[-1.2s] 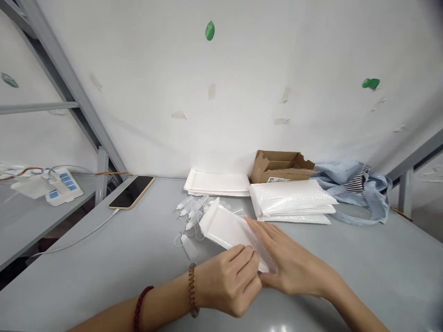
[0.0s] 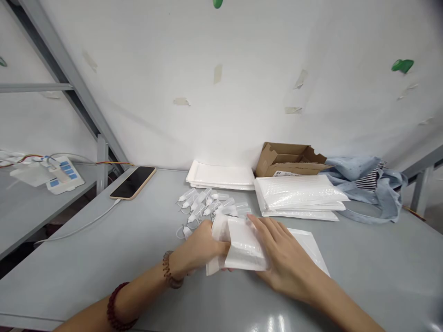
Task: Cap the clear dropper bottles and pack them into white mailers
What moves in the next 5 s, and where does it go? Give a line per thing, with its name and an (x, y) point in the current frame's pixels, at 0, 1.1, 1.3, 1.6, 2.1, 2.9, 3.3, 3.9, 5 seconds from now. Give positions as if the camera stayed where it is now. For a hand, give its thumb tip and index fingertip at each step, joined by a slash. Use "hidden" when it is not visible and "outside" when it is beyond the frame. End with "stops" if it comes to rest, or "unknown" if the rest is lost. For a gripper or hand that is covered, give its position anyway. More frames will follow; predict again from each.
white bubble mailer: (264, 247) (265, 250) (266, 249) (267, 250) (279, 238) (270, 249) (269, 252) (278, 238) (280, 261)
clear dropper bottle: hidden hidden hidden hidden (216, 235) (228, 239) hidden hidden hidden
right hand: (259, 259)/(246, 220) (262, 264)/(242, 232) (261, 263)/(242, 232) (263, 262)/(243, 232) (279, 248)/(261, 216) (264, 261)/(243, 225) (265, 264)/(242, 227) (281, 251)/(260, 219) (262, 272)/(236, 235)

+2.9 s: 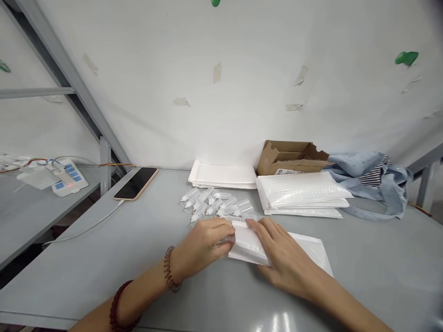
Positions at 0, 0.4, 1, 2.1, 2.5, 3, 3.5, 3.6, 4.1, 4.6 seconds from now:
white bubble mailer: (273, 247) (272, 250) (281, 236) (283, 260) (275, 254) (273, 266) (276, 260) (278, 259) (296, 247) (336, 239)
left hand: (235, 239)/(237, 245) (230, 242)/(236, 253) (214, 240)/(203, 248) (226, 256)/(218, 267) (222, 233)/(209, 250) (216, 244)/(208, 254) (228, 242)/(218, 259) (233, 238)/(227, 257) (241, 250)/(251, 253) (284, 219)/(258, 229)
right hand: (268, 259)/(245, 223) (268, 262)/(245, 226) (284, 249)/(262, 217) (265, 270)/(239, 233) (266, 265)/(244, 223) (228, 286)/(219, 253) (236, 273)/(224, 253) (238, 272)/(229, 254) (267, 255)/(255, 252) (308, 218)/(309, 219)

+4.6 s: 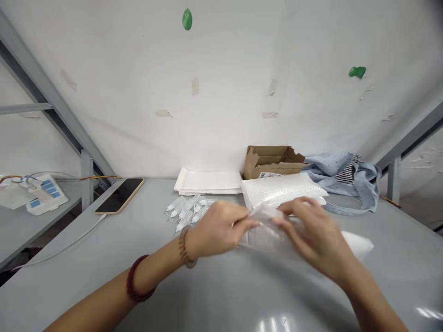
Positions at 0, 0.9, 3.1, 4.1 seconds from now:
white bubble mailer: (301, 237) (285, 190) (283, 185) (285, 184)
white bubble mailer: (209, 181) (209, 181) (209, 181) (190, 170)
left hand: (257, 221)/(234, 233) (258, 185)/(257, 189) (241, 181)/(238, 177) (180, 179)/(182, 184)
right hand: (279, 219)/(281, 220) (320, 180)/(326, 181) (276, 188)/(274, 173) (257, 215)/(255, 192)

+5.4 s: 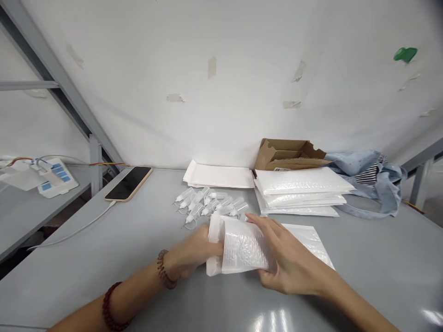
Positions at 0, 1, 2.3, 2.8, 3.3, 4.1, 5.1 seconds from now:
white bubble mailer: (267, 246) (270, 240) (272, 247) (271, 251) (267, 254) (270, 250) (273, 262)
clear dropper bottle: (184, 195) (184, 195) (185, 194) (218, 236) hidden hidden hidden
clear dropper bottle: (188, 200) (188, 200) (188, 200) (188, 200) (188, 200) (210, 235) hidden
left hand: (238, 255)/(243, 238) (189, 224)/(176, 231) (186, 197)/(183, 198) (222, 244)/(220, 244) (205, 216)/(213, 218) (206, 242)/(203, 239) (224, 234)/(213, 258)
right hand: (267, 267)/(246, 217) (264, 251)/(246, 216) (260, 256)/(243, 221) (255, 262)/(238, 225) (257, 262)/(239, 227) (255, 260)/(239, 223) (252, 269)/(236, 226)

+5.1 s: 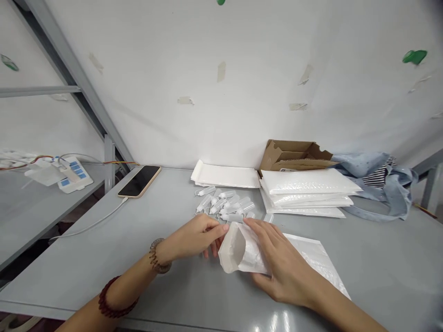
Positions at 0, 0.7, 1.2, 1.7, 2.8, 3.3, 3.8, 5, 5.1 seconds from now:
white bubble mailer: (280, 255) (276, 253) (306, 263) (336, 246) (330, 239) (335, 240) stops
white bubble mailer: (225, 174) (225, 174) (225, 174) (225, 174) (225, 174) (228, 174) (258, 184) (322, 218) (323, 222)
clear dropper bottle: (268, 218) (268, 218) (268, 218) (268, 218) (268, 218) (268, 218) (268, 218) (268, 218) (262, 238)
left hand: (232, 230)/(221, 252) (225, 251)/(234, 258) (241, 257)/(254, 261) (297, 236)/(300, 244) (196, 171)/(192, 170) (204, 170)/(201, 167) (203, 182)/(197, 186) (248, 244)/(247, 243) (247, 241)/(245, 247)
right hand: (258, 265)/(243, 223) (243, 272)/(232, 258) (282, 264)/(262, 251) (318, 262)/(315, 237) (287, 250)/(277, 237) (265, 227)/(261, 217) (243, 206)/(254, 174) (316, 226)/(296, 204) (314, 229)/(293, 208)

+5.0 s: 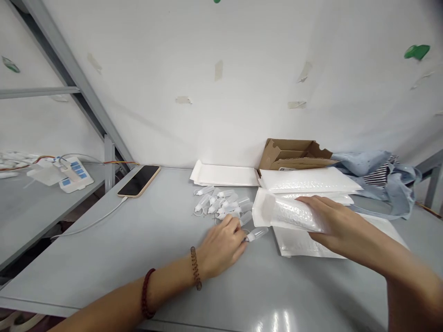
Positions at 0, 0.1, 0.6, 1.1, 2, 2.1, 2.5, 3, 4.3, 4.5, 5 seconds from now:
white bubble mailer: (320, 218) (321, 221) (308, 240) (276, 232) (271, 233) (271, 230) (272, 231) (274, 235) (271, 239) (269, 248) (260, 267)
clear dropper bottle: (257, 234) (259, 237) (243, 233) hidden hidden hidden hidden hidden hidden hidden hidden
clear dropper bottle: (205, 190) (205, 190) (205, 190) (205, 190) (205, 190) (205, 190) (205, 194) (227, 223) hidden hidden hidden
left hand: (246, 244)/(244, 242) (244, 240)/(242, 247) (233, 234)/(233, 241) (204, 199)/(208, 198) (221, 214)/(229, 218) (203, 194)/(210, 195) (203, 195)/(203, 197) (223, 226)/(227, 230) (218, 214)/(219, 212) (220, 229)/(208, 243) (209, 244)/(200, 256)
right hand: (314, 225)/(294, 203) (312, 228)/(291, 207) (293, 242)/(275, 228) (273, 239)/(257, 222) (262, 240)/(248, 218) (264, 240)/(250, 216) (265, 241)/(249, 216) (260, 239)/(247, 221) (261, 249)/(245, 219) (257, 258)/(241, 217) (225, 280)/(207, 256)

